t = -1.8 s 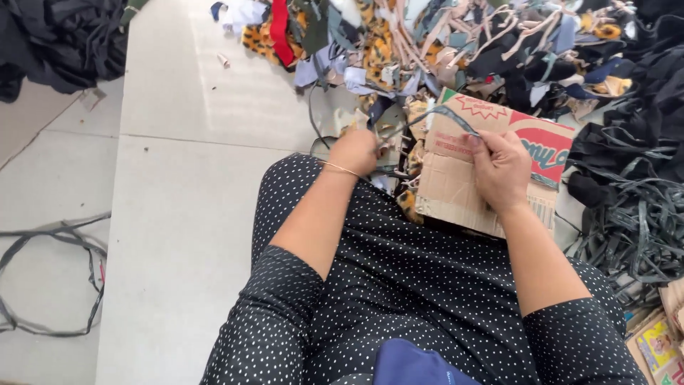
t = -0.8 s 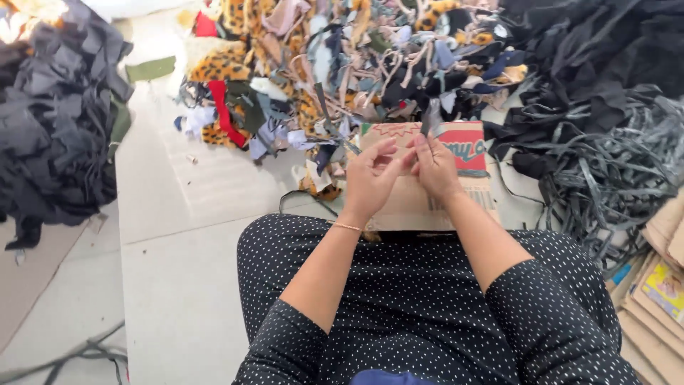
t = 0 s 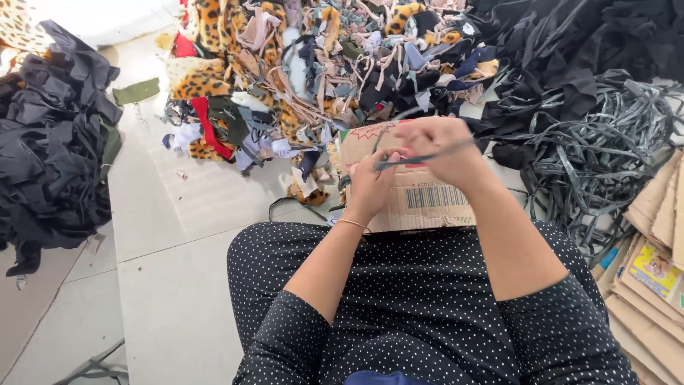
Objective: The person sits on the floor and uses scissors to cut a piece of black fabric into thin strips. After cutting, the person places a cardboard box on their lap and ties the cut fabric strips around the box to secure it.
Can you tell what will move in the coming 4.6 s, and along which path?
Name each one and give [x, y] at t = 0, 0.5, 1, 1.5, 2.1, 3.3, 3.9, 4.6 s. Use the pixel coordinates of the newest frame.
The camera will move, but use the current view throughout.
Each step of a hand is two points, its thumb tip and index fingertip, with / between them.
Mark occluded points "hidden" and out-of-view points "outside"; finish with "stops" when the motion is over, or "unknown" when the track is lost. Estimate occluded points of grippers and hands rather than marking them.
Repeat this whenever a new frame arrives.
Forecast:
dark grey plastic tying strip: [411, 160] [389, 162] [391, 159] [397, 163] [392, 179] [391, 179] [402, 174] [420, 168]
left hand: [395, 158]/[403, 159] [402, 163]/[390, 159] [398, 168]/[390, 160] [396, 170]/[390, 174] [357, 161]/[355, 176] [361, 162]/[344, 179] [386, 135]/[395, 161] [417, 164]/[412, 164]
right hand: [402, 135]/[399, 142] [415, 134]/[420, 132] [431, 160]/[415, 150] [405, 146]/[406, 153] [435, 161]/[450, 168] [414, 179]/[418, 172] [414, 177]/[418, 172] [421, 143]/[411, 147]

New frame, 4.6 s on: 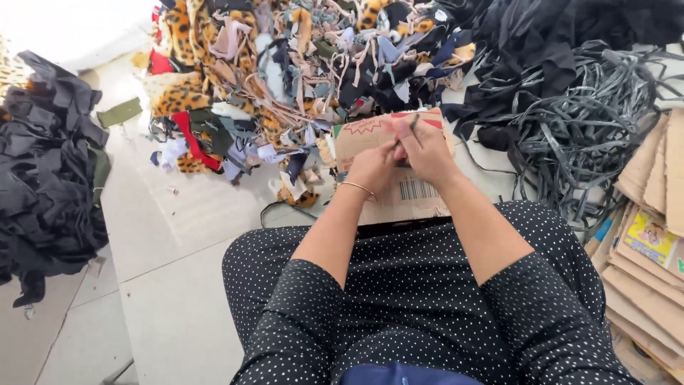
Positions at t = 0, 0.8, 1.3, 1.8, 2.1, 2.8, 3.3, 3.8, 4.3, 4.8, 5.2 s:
cardboard bundle of fabric scraps: [392, 169] [392, 169] [392, 169] [392, 169] [392, 169] [399, 167] [392, 174] [387, 174] [383, 166] [396, 158] [400, 156]
dark grey plastic tying strip: [401, 155] [393, 172] [391, 167] [395, 162] [392, 176] [387, 162] [382, 184] [378, 177] [367, 158] [391, 147] [395, 142]
dark grey plastic tying strip: [275, 204] [275, 204] [275, 204] [275, 204] [275, 204] [275, 204] [259, 201] [425, 118] [341, 211] [331, 187] [346, 193]
left hand: [398, 151]/[394, 152] [394, 177]/[395, 161] [394, 150]/[388, 159] [399, 162]/[394, 163] [395, 194]/[384, 198] [376, 184]/[349, 160] [412, 159]/[353, 122] [414, 169]/[357, 124] [298, 187]/[301, 182] [301, 210]/[301, 216] [305, 194]/[310, 194]
right hand: [397, 130]/[388, 134] [400, 171]/[398, 158] [402, 159]/[394, 164] [405, 154]/[397, 152] [405, 148]/[403, 147] [440, 156]/[453, 160] [456, 129]/[454, 137] [435, 79]/[424, 92] [358, 200]/[354, 179] [363, 189]/[367, 156] [376, 175]/[379, 157]

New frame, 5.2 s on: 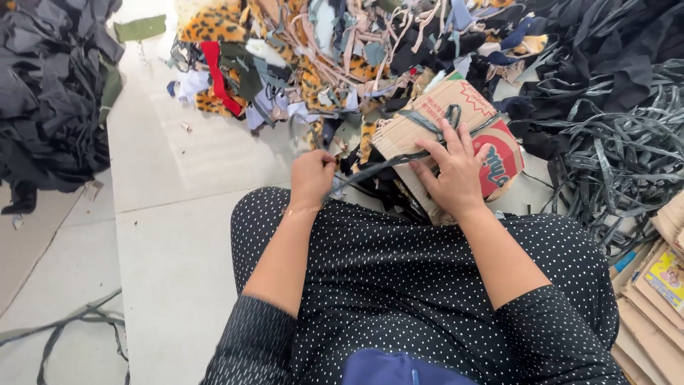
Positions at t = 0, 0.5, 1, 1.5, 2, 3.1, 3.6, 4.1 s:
cardboard bundle of fabric scraps: [445, 148] [441, 151] [419, 164] [422, 161] [420, 167] stops
dark grey plastic tying strip: [444, 130] [441, 141] [427, 150] [417, 124] [421, 169] stops
dark grey plastic tying strip: [369, 171] [533, 117] [474, 123] [377, 162] [436, 145] [427, 149] [428, 157] [444, 151]
left hand: [329, 165]/[333, 166] [415, 169]/[418, 142] [409, 141]/[428, 121] [434, 160]/[438, 135] [430, 141]/[431, 134] [425, 157]/[435, 152] [384, 161]/[370, 166] [421, 128]/[416, 142]
right hand: [411, 162]/[418, 143] [525, 120]/[495, 125] [450, 158]/[446, 164] [407, 159]/[401, 148] [481, 135]/[479, 151] [445, 140]/[426, 129] [480, 140]/[482, 145] [481, 137]/[477, 145]

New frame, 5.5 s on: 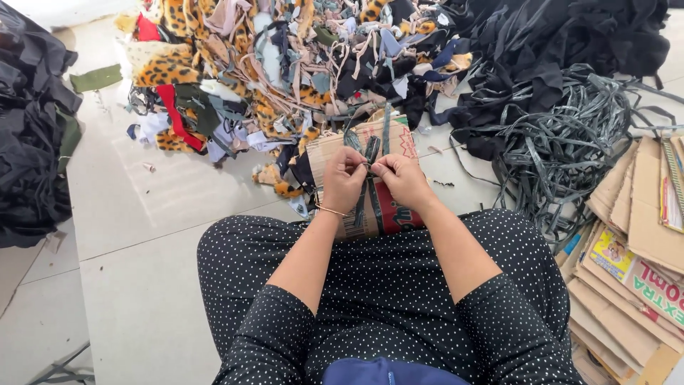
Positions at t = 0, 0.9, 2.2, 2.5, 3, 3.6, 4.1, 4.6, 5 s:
cardboard bundle of fabric scraps: [366, 179] [366, 179] [385, 167] [391, 161] [395, 161] [508, 159] outside outside outside
dark grey plastic tying strip: [371, 182] [371, 182] [383, 177] [397, 169] [405, 162] [558, 173] outside outside outside
dark grey plastic tying strip: [368, 164] [378, 176] [392, 192] [408, 207] [413, 202] [515, 197] outside outside outside
left hand: [363, 166]/[359, 161] [364, 182]/[352, 193] [345, 195]/[324, 165] [363, 210]/[326, 162] [364, 198]/[330, 152] [438, 184]/[431, 123] outside/[666, 251] outside outside/[669, 282]
right hand: [376, 166]/[373, 172] [409, 158]/[405, 157] [436, 200]/[435, 157] [440, 214]/[433, 177] [436, 209]/[434, 175] [575, 232]/[564, 183] outside outside [663, 379]/outside

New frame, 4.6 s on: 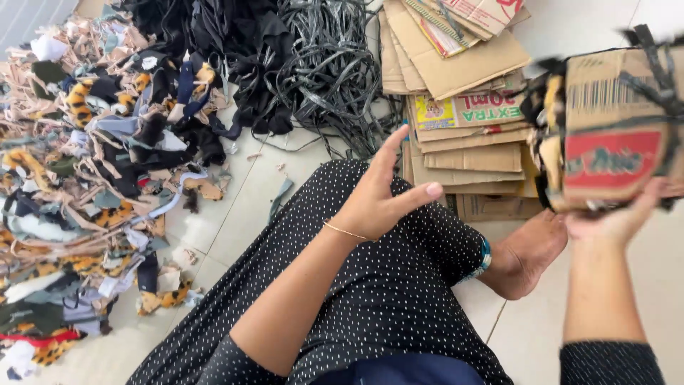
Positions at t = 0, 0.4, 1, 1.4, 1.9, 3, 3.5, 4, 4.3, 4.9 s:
cardboard bundle of fabric scraps: [615, 126] [415, 210] stops
dark grey plastic tying strip: [660, 96] [605, 110] hidden hidden hidden hidden hidden hidden hidden hidden
dark grey plastic tying strip: [647, 91] [595, 177] [595, 177] hidden hidden hidden hidden hidden hidden hidden
long grey plastic tying strip: hidden hidden hidden [305, 153] [164, 128] [174, 241] [165, 274] [217, 261] [127, 361] [127, 361]
pile of multicolored fabric scraps: [96, 182] [96, 182] [96, 182] [96, 182] [96, 182] [96, 182] [96, 182] [96, 182] [96, 182] [75, 232]
left hand: [433, 187]/[407, 125] [385, 208]/[366, 157] [284, 213]/[266, 179] [264, 245]/[249, 231] [279, 264]/[286, 268] [87, 337]/[99, 327] [72, 349]/[101, 376] [205, 284]/[199, 271] [164, 296]/[148, 296] [134, 239]/[105, 255]
right hand: [650, 172]/[625, 143] [498, 174]/[540, 185] [481, 162]/[505, 162] [335, 143]/[338, 132] [287, 36]/[285, 44] [205, 227]/[203, 203] [204, 206]/[206, 212] [240, 199]/[244, 193] [228, 204]/[245, 197] [137, 218]/[123, 167]

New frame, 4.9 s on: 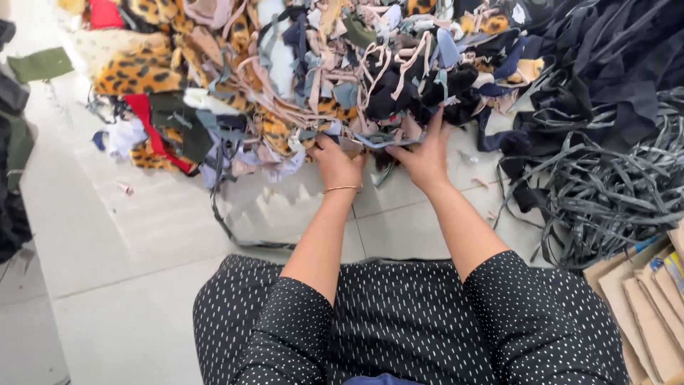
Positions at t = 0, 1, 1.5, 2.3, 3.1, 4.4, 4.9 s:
long grey plastic tying strip: [374, 260] [461, 262] [430, 246] [450, 285] stops
long grey plastic tying strip: hidden hidden hidden [561, 200] outside [450, 200] [439, 282]
pile of multicolored fabric scraps: [310, 83] [324, 122] stops
left hand: [363, 154]/[327, 137] [369, 243]/[369, 242] [394, 261]/[392, 243] [394, 260]/[386, 225] [400, 251]/[395, 214] [183, 200]/[201, 193] [412, 332]/[414, 334]
right hand: [391, 146]/[440, 102] [508, 216]/[506, 208] [533, 206]/[539, 184] [563, 212]/[558, 195] outside outside outside

